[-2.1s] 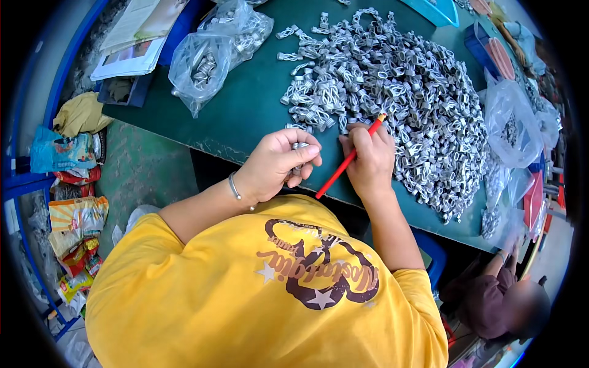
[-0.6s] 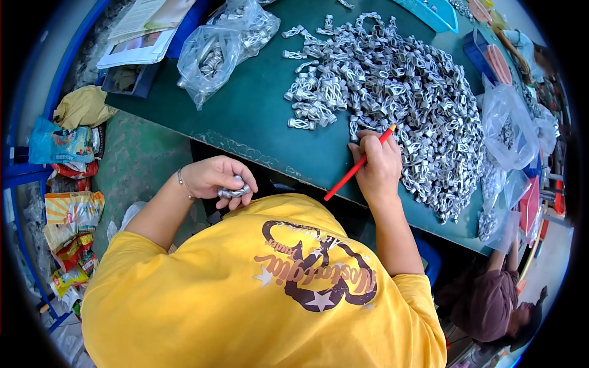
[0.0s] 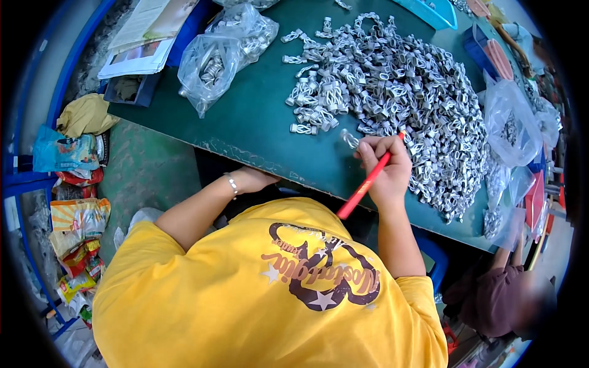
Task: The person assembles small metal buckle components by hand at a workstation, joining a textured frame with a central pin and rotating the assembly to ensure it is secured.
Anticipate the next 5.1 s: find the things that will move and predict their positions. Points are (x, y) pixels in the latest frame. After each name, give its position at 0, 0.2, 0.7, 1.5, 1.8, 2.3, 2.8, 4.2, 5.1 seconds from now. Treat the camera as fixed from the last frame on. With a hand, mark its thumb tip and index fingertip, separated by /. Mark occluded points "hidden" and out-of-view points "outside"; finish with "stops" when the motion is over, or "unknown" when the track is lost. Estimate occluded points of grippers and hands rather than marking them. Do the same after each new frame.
red pencil: (372, 177) (387, 177) (364, 189) (374, 149) (379, 155) (357, 179) (346, 185) (365, 182) (364, 184)
silver openwork buckle part: (351, 140) (341, 146) (336, 159) hidden hidden hidden (305, 158) (304, 148) (302, 152)
silver openwork buckle part: hidden hidden hidden (364, 129) (354, 137) (338, 144) (318, 153) (338, 152) (338, 155)
left hand: (281, 173)/(284, 163) (262, 196)/(263, 188) (325, 167)/(332, 151) (313, 171)/(322, 159) (320, 163)/(326, 145) (321, 158)/(325, 145) (307, 140)/(324, 136) (324, 157)/(329, 144) (326, 164)/(329, 146)
right hand: (361, 145)/(375, 155) (359, 146)/(374, 154) (343, 167)/(365, 167) (373, 140)/(376, 136) (367, 144)/(373, 146) (344, 155)/(360, 156) (323, 166)/(346, 170) (347, 162)/(371, 165) (349, 163)/(369, 162)

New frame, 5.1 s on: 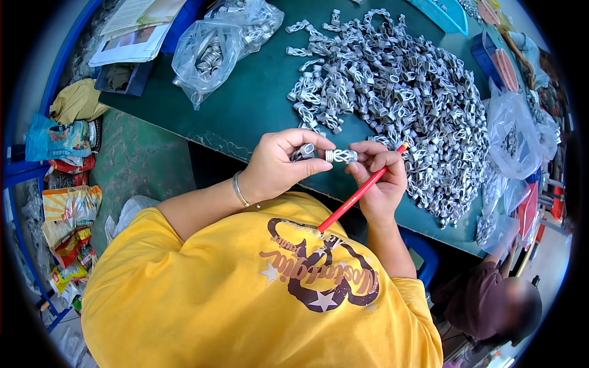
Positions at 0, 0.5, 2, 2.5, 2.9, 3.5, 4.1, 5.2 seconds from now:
red pencil: (364, 188) (381, 193) (359, 175) (362, 172) (349, 160) (341, 150) (350, 151) (346, 138)
silver openwork buckle part: (303, 152) (309, 165) (249, 41) (257, 110) (262, 191) hidden hidden hidden
silver openwork buckle part: (341, 156) (329, 162) (292, 24) hidden hidden hidden hidden hidden
left hand: (327, 166)/(331, 147) (314, 172)/(314, 160) (277, 39)/(270, 21) (288, 79)/(291, 101) (276, 183)/(278, 189) (296, 207)/(297, 200) (336, 152)/(350, 125) (360, 87)/(350, 72)
right hand: (350, 165)/(371, 165) (347, 168)/(350, 172) (348, 136)/(360, 142) (351, 133)/(361, 140) (345, 131)/(352, 130) (337, 129)/(346, 126) (354, 127)/(360, 123) (335, 123)/(360, 110)

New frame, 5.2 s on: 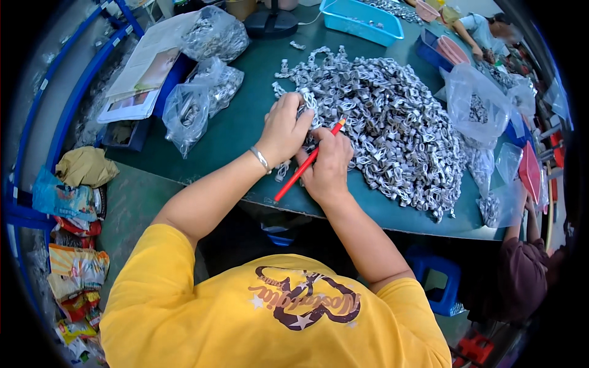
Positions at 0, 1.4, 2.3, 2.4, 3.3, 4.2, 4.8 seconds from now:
red pencil: (310, 160) (327, 111) (361, 79) (365, 77) (390, 92) (453, 100) (442, 107)
left hand: (311, 114)/(302, 105) (343, 245)/(362, 222) (348, 237)/(372, 208) (347, 241)/(374, 215) (349, 237)/(365, 202) (345, 232)/(356, 196) (366, 224)/(384, 179)
right hand: (299, 150)/(314, 131) (326, 90)/(333, 84) (336, 64)/(346, 59) (336, 64)/(347, 58) (345, 62)/(346, 62) (459, 57)/(447, 53) (449, 66)/(432, 63)

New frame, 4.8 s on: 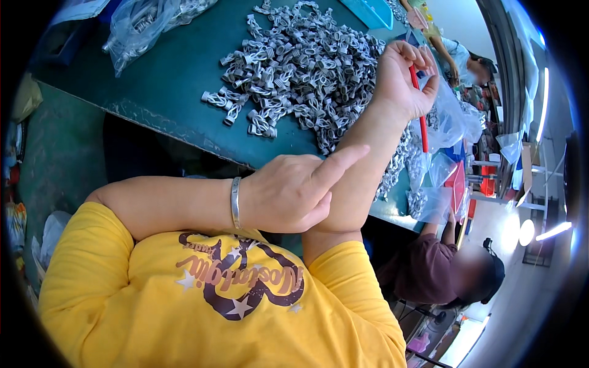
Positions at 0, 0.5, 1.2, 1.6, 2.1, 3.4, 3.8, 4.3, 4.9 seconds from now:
red pencil: (420, 106) (421, 111) (310, 25) (292, 29) (293, 28) (294, 27) (297, 30) (298, 30) (292, 36)
left hand: (326, 195)/(367, 154) (317, 180)/(357, 144) (302, 177)/(331, 135) (308, 152)/(333, 110) (310, 157)/(332, 119) (308, 154)/(324, 116) (307, 161)/(324, 120) (270, 127)/(278, 116) (236, 141)/(229, 62)
right hand: (443, 78)/(431, 68) (444, 88)/(438, 75) (317, 9)/(328, 8) (306, 17)/(311, 15) (306, 17)/(310, 17) (306, 17)/(310, 16) (306, 20)/(314, 17) (305, 20)/(314, 18) (294, 24)/(303, 23)

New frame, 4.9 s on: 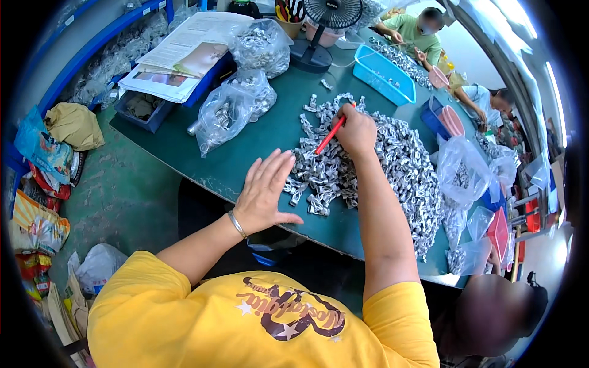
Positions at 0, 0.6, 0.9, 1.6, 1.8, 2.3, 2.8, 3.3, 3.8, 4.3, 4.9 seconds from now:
red pencil: (335, 129) (336, 131) (338, 131) (369, 85) (353, 89) (333, 113) (338, 84) (321, 116) (320, 204) (343, 224) (342, 140)
left hand: (297, 216)/(292, 158) (294, 207)/(290, 163) (291, 201)/(288, 166) (299, 209)/(290, 165) (295, 207)/(288, 166) (295, 204)/(281, 155) (295, 208)/(282, 155) (298, 214)/(279, 151) (298, 217)/(288, 158) unknown
right hand: (336, 118)/(342, 117) (336, 118)/(344, 118) (336, 119)/(344, 120) (364, 84)/(371, 88) (347, 90)/(361, 92) (320, 112)/(319, 108) (328, 81)/(334, 83) (289, 113)/(291, 122) (306, 193)/(308, 179) (345, 204)/(351, 199) (348, 128)/(349, 124)

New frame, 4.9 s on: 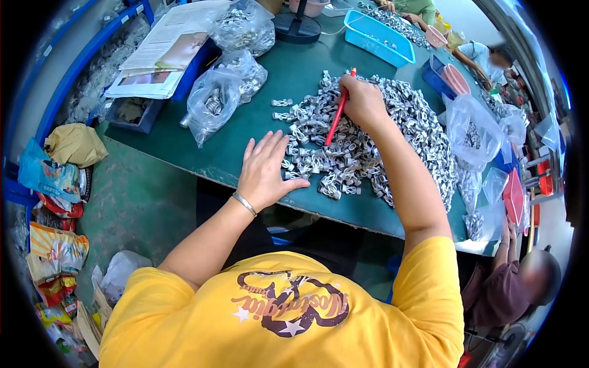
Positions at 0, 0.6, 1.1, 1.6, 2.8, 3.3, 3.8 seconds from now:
red pencil: (341, 108) (340, 102) (388, 100) (414, 190) (419, 184) (363, 222) (339, 212)
silver openwork buckle part: hidden hidden hidden hidden hidden (351, 189) (333, 190)
right hand: (345, 94)/(345, 90) (346, 89)/(346, 83) (369, 81)/(380, 81) (400, 148)/(419, 159) (412, 152)/(420, 157) (362, 201)/(370, 203) (332, 198)/(345, 197)

